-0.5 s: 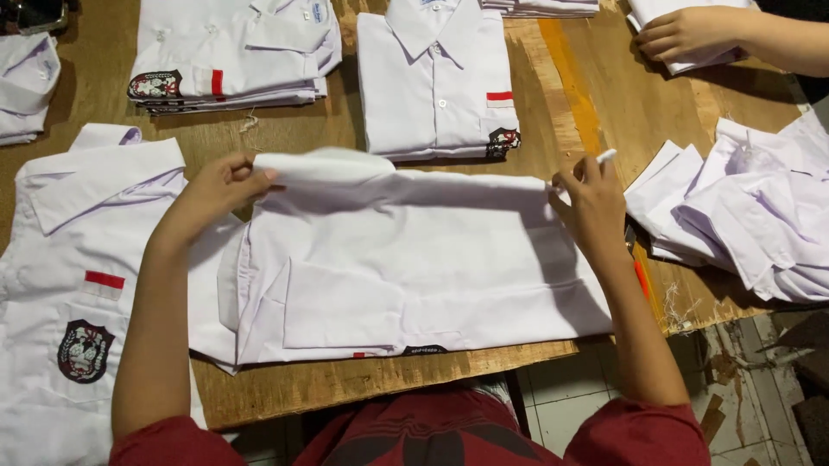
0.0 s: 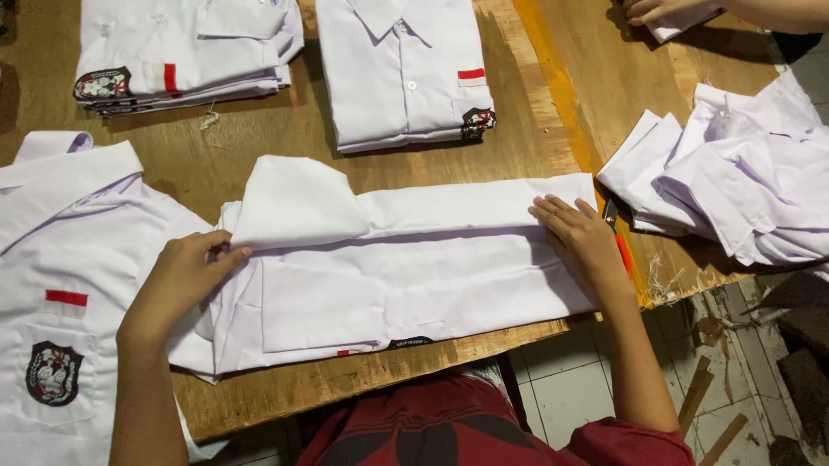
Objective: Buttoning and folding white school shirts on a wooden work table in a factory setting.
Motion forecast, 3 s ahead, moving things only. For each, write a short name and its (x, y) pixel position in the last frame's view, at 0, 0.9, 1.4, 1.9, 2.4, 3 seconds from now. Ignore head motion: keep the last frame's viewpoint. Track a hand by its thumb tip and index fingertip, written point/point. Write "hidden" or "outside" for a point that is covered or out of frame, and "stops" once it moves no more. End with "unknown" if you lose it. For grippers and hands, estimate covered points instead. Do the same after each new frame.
left hand: (247, 251)/(233, 273) (421, 239)/(422, 201) (392, 237)/(381, 231) (273, 204)/(249, 199) (261, 224)/(247, 202) (269, 220)/(277, 225)
right hand: (545, 231)/(530, 207) (531, 198)/(533, 163) (572, 205)/(561, 194) (487, 223)/(475, 209) (341, 217)/(341, 195) (356, 226)/(371, 207)

